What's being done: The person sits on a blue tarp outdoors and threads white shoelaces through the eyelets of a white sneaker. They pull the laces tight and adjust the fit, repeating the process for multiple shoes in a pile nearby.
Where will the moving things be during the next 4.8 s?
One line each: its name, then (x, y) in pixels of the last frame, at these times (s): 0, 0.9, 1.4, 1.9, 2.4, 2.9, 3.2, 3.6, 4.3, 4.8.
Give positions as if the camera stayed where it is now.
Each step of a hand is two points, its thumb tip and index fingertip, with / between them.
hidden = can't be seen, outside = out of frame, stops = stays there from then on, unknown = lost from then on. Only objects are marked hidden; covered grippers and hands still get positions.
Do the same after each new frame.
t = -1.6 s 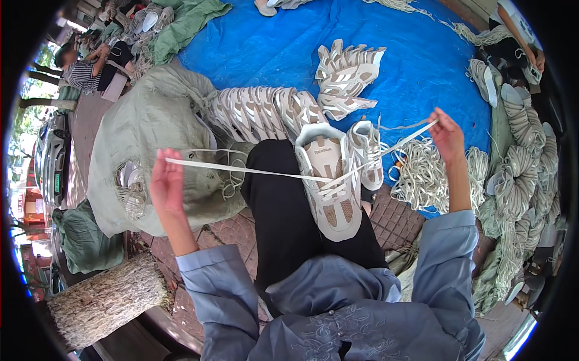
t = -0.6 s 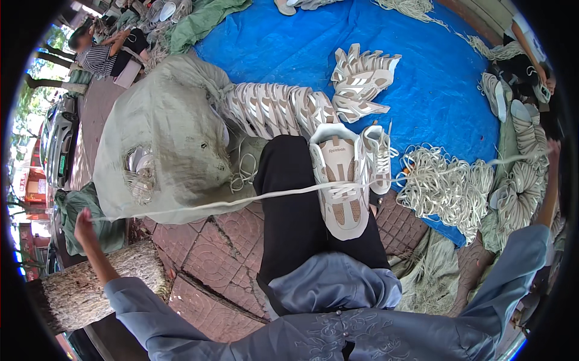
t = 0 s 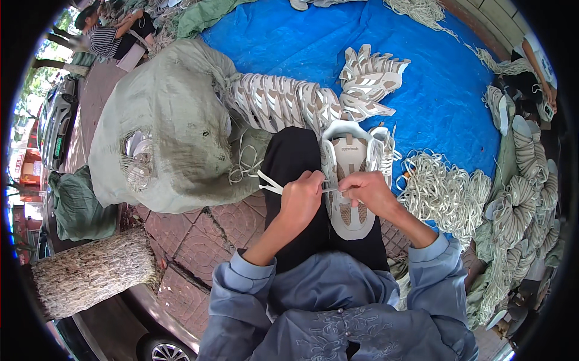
white and beige sneaker: (350, 179) (340, 181) stops
white flat shoelace: (337, 190) (335, 195) (351, 188) (350, 191) (346, 190) (342, 182) (342, 179) (349, 179) (344, 184) (348, 180)
left hand: (318, 181)/(321, 180) (323, 195)/(319, 190) (336, 186)/(333, 185) (350, 175)/(349, 176) (341, 184)/(338, 183) (232, 144)/(243, 143) (145, 146)/(149, 145) (323, 186)/(326, 181) stops
right hand: (346, 194)/(342, 191) (338, 204)/(335, 200) (366, 185)/(365, 180) (363, 187)/(363, 185) (359, 186)/(362, 180) (353, 181)/(345, 177) (479, 126)/(475, 121) (395, 168)/(391, 155) (355, 178)/(349, 176) (373, 159)/(369, 158)

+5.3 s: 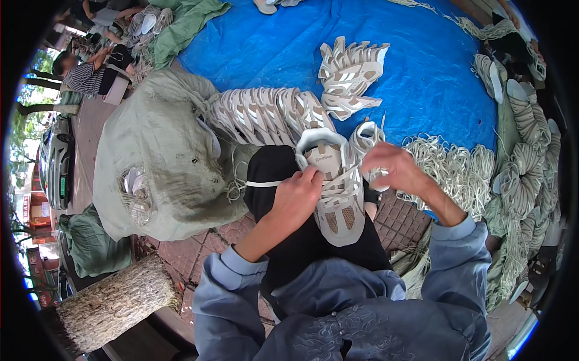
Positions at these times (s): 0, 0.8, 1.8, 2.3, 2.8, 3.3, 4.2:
white flat shoelace: (336, 186) (326, 193) (331, 187) (333, 187) (326, 193) (331, 192) (326, 199)
left hand: (317, 187)/(319, 180) (281, 182)/(280, 185) (252, 177)/(252, 177) (139, 167)/(143, 162) (93, 209)/(96, 209) (98, 204)/(98, 201) (307, 196)/(308, 194)
right hand: (374, 176)/(371, 173) (346, 188)/(344, 186) (357, 184)/(357, 179) (427, 147)/(424, 149) (530, 120)/(526, 113) (552, 135)/(551, 130) (327, 196)/(326, 195)

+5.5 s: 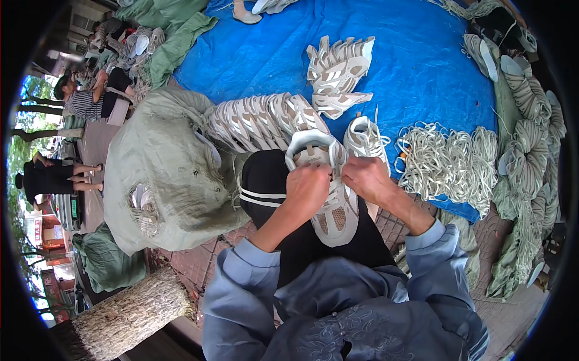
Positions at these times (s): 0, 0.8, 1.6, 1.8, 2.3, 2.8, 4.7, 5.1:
white flat shoelace: (331, 194) (322, 197) (317, 183) (320, 180) (326, 186) (325, 184) (310, 182) (267, 211)
left hand: (324, 176)/(325, 174) (316, 184)/(317, 187) (151, 185)/(152, 178) (145, 176)/(148, 171) (306, 189)/(311, 183) (304, 188)/(301, 187) (183, 149)/(176, 137) unknown
right hand: (346, 177)/(349, 177) (335, 185)/(338, 179) (473, 65)/(464, 63) (487, 77)/(479, 74) (456, 79)/(448, 81) (460, 76)/(453, 77) (460, 39)/(451, 43) unknown

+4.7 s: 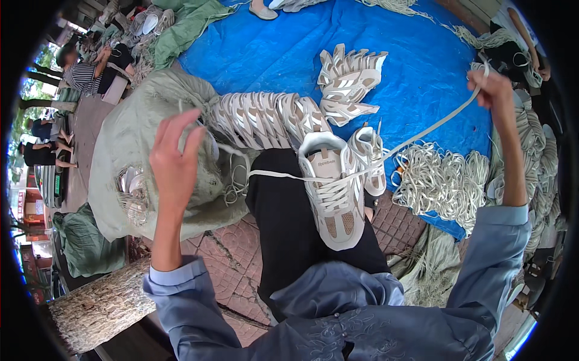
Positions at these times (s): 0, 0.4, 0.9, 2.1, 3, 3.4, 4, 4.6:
white flat shoelace: (332, 186) (324, 211) (301, 234) (328, 191) (334, 195) stops

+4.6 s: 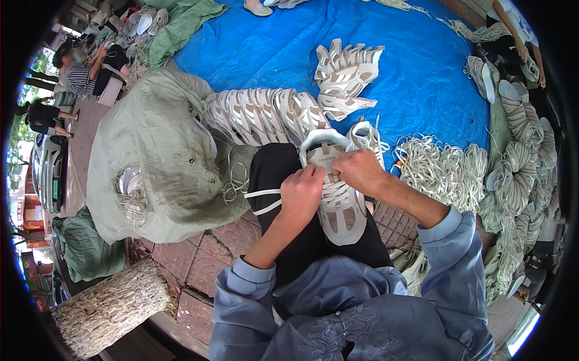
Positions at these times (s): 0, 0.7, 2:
right hand: (343, 172)/(342, 172) (337, 175)/(334, 174) (332, 180)/(333, 177)

